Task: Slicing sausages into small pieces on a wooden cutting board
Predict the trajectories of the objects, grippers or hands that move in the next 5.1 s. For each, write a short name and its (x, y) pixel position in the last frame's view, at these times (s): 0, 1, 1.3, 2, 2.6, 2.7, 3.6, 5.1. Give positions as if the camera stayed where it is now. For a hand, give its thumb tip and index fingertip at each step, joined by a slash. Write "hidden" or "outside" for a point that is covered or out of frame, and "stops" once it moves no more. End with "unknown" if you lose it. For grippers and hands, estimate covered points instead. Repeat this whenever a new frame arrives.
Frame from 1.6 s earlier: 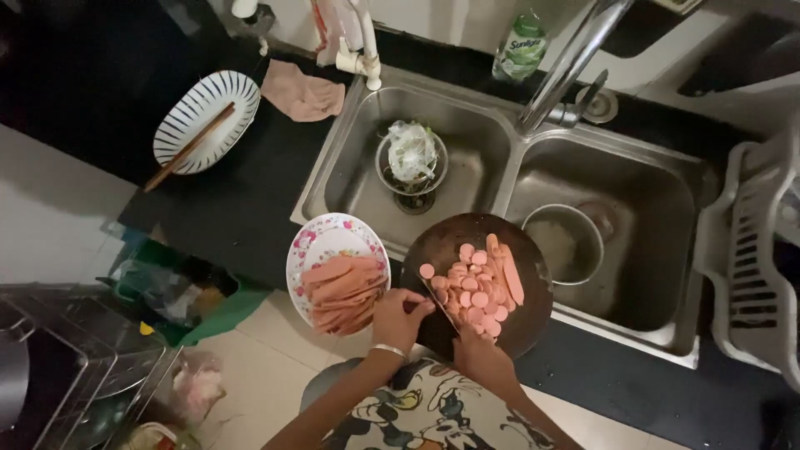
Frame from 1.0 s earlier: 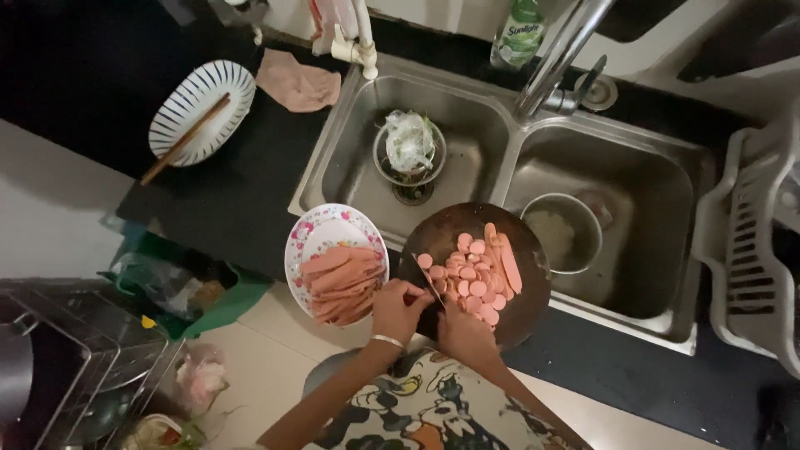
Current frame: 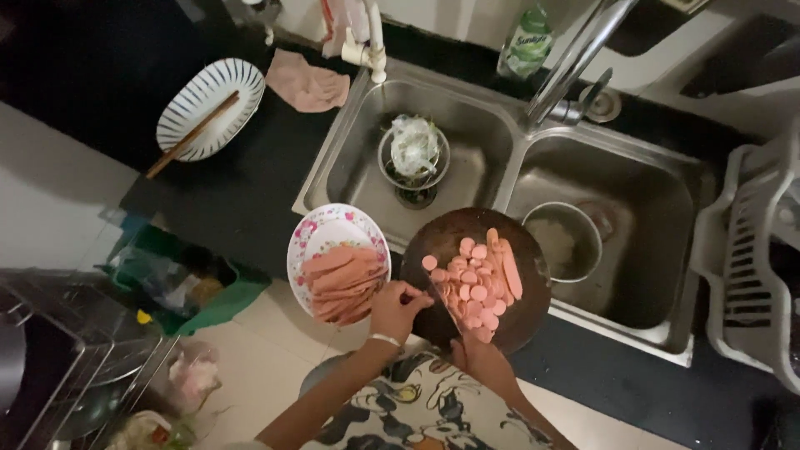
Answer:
kitchen knife with black handle: (450, 312) (447, 300) (445, 306) (443, 308) (429, 287) (431, 295) (427, 290) (493, 323)
left hand: (430, 296)/(419, 303) (425, 297)/(427, 300) (426, 293)/(421, 298) (420, 292)/(421, 298) (418, 290)/(417, 295) (417, 290)/(414, 293) (418, 292)/(415, 291) (487, 319)/(496, 293)
right hand: (453, 344)/(458, 327) (449, 324)/(453, 322) (450, 336)/(450, 315) (449, 334)/(448, 320) (433, 308)/(439, 286) (436, 323)/(445, 296) (431, 313)/(434, 310) (492, 359)/(514, 351)

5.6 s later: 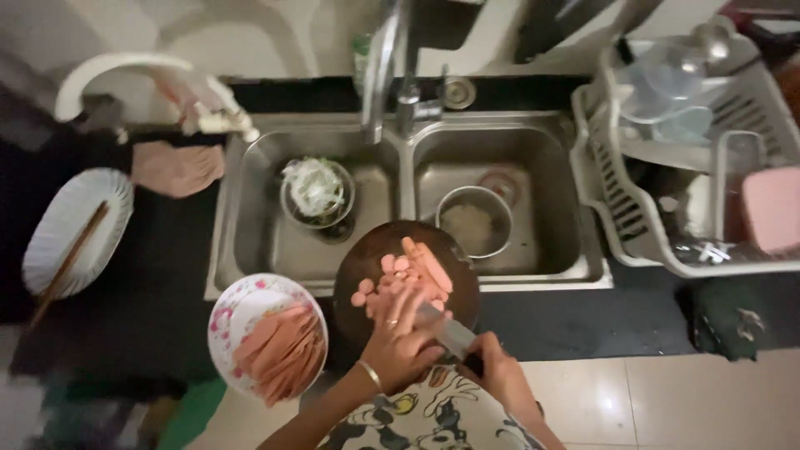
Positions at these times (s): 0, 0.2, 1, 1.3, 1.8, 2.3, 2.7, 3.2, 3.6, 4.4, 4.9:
kitchen knife with black handle: (452, 335) (451, 339) (480, 347) (467, 331) (455, 312) (446, 308) (425, 312) (419, 307) (318, 323) (242, 346) (288, 326)
handful of round sausage slices: (402, 285) (402, 285) (402, 285) (402, 285) (402, 285) (408, 291) (406, 283) (403, 273) (304, 296) (258, 307) (255, 306)
left hand: (442, 349)/(449, 316) (439, 341)/(436, 306) (440, 337)/(438, 305) (433, 336)/(429, 309) (417, 315)/(382, 267) (427, 300)/(394, 262) (400, 274)/(397, 256) (392, 263)/(385, 248) (282, 279)/(269, 270) (237, 291)/(241, 288) (226, 300)/(236, 293)
right hand: (457, 368)/(475, 356) (463, 375)/(476, 366) (494, 385)/(495, 370) (484, 366)/(483, 360) (472, 342)/(466, 332) (463, 340)/(456, 333) (436, 332)/(428, 339) (429, 329)/(422, 341) (327, 336)/(330, 349) (249, 362)/(251, 376) (300, 342)/(306, 365)

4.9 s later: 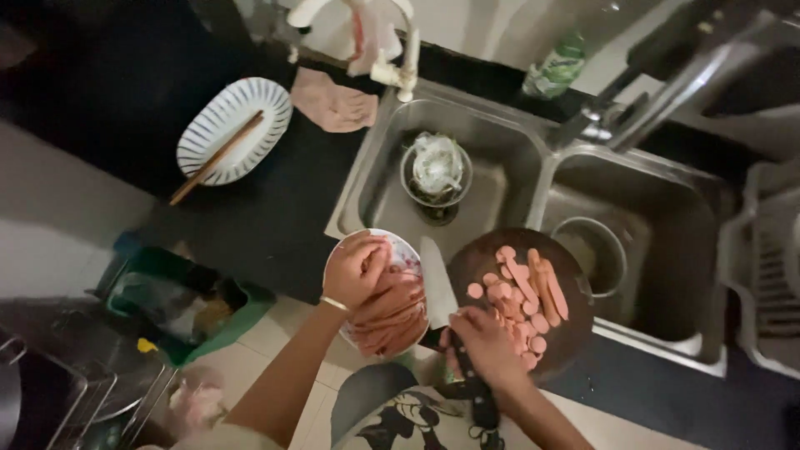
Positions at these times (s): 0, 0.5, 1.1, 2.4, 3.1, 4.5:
kitchen knife with black handle: (440, 297) (567, 346) (601, 362) (558, 371) (549, 362) (469, 322)
handful of round sausage slices: (515, 310) (515, 310) (515, 310) (524, 326) (520, 307) (446, 282)
left hand: (383, 250)/(387, 246) (520, 270)/(526, 248) (534, 285)/(534, 281) (544, 366)/(550, 310) (558, 324)/(547, 282) (457, 264)/(443, 247)
right hand: (448, 317)/(449, 340) (568, 382)/(566, 387) (603, 403)/(591, 406) (571, 416)/(561, 417) (557, 390)/(547, 402) (472, 334)/(476, 360)

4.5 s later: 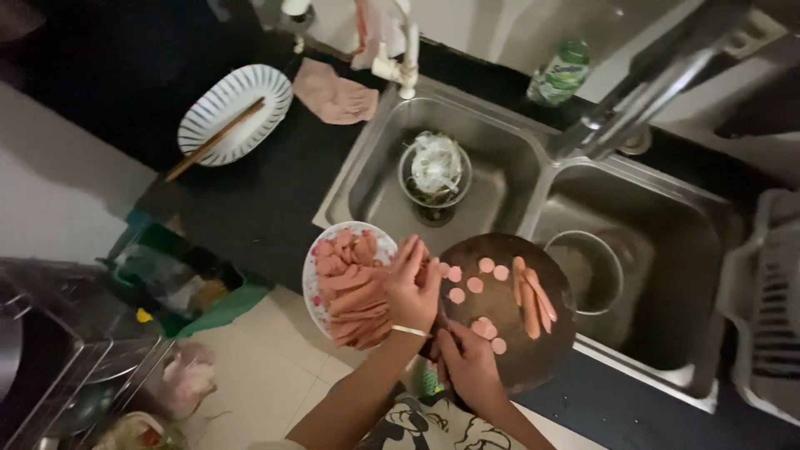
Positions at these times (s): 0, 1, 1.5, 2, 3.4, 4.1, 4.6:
kitchen knife with black handle: (438, 319) (426, 282) (537, 339) (586, 387) (519, 327) (515, 364) (474, 347)
handful of round sausage slices: (422, 278) (381, 256) hidden hidden (334, 270) stops
small batch of round sausage slices: (475, 297) (475, 297) (475, 297) hidden (479, 311) (490, 329) (472, 315)
right hand: (440, 331)/(440, 357) (430, 307)/(443, 335) (532, 368)/(519, 372) (577, 417)/(565, 414) (527, 358)/(517, 328) (525, 406)/(514, 415) (475, 372)/(463, 380)

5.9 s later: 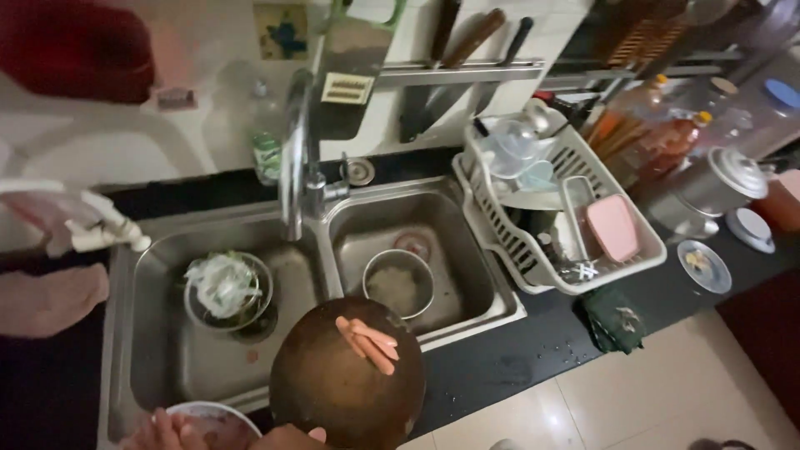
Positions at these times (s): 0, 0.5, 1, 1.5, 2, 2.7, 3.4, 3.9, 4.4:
kitchen knife with black handle: hidden (303, 434) (378, 415) (395, 407) (421, 388) (446, 383) (376, 404) (372, 412) (369, 421)
small batch of round sausage slices: hidden (202, 428) (178, 440) stops
long sausage strip: hidden hidden hidden hidden hidden (361, 337) (346, 411) stops
left hand: (254, 434)/(247, 421) (243, 422)/(215, 433) (328, 445)/(321, 420) (269, 445)/(281, 436) (286, 388)/(290, 371) (361, 349)/(370, 342) (333, 419)/(325, 426) (342, 410)/(332, 416) (332, 414)/(329, 416)
right hand: (303, 426)/(304, 430) (342, 444)/outside (402, 436)/outside (418, 428)/outside (442, 416)/(439, 448) (464, 414)/(460, 441) (409, 434)/(415, 434) (401, 441)/(406, 437) outside/(407, 449)

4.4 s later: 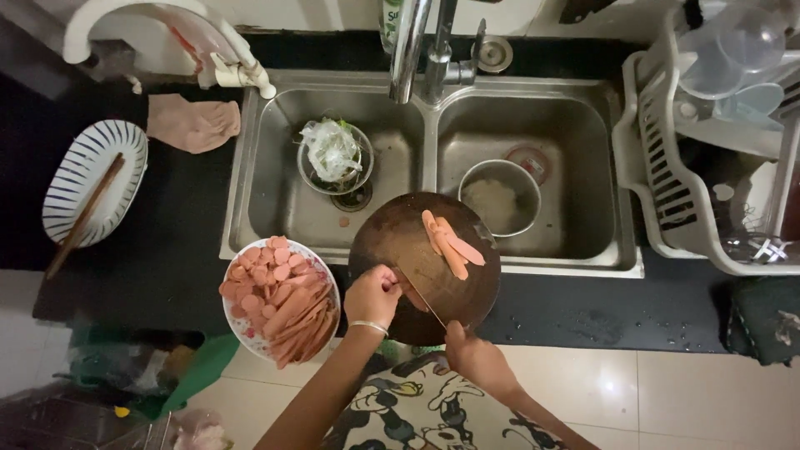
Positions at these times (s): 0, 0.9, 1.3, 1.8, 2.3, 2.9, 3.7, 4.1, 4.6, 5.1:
kitchen knife with black handle: (428, 305) (419, 292) (412, 285) (415, 289) (410, 286) (418, 290) (431, 301) (426, 305) (443, 288) (458, 293)
long sausage strip: (411, 292) (408, 291) (406, 289) (405, 292) (402, 286) (411, 284) (411, 284) (411, 284) (444, 263) (451, 263)
bunch of long sausage strips: (451, 245) (451, 245) (451, 245) (451, 245) (451, 245) (451, 245) (458, 245) (449, 212) (406, 244) (411, 203)
left hand: (397, 286)/(394, 287) (396, 286)/(394, 288) (395, 283)/(393, 288) (392, 282)/(388, 286) (385, 284)/(384, 285) (386, 243)/(392, 233) (438, 246)/(446, 233) (442, 224)/(425, 220) (407, 258)/(394, 267) (389, 221)/(419, 193)
right hand: (450, 349)/(455, 342) (439, 331)/(446, 331) (427, 319)/(436, 321) (432, 328)/(440, 330) (430, 334)/(434, 327) (429, 337)/(443, 334) (442, 336)/(453, 332) (438, 346)/(445, 332) (455, 326)/(463, 326) (468, 334)/(472, 325)

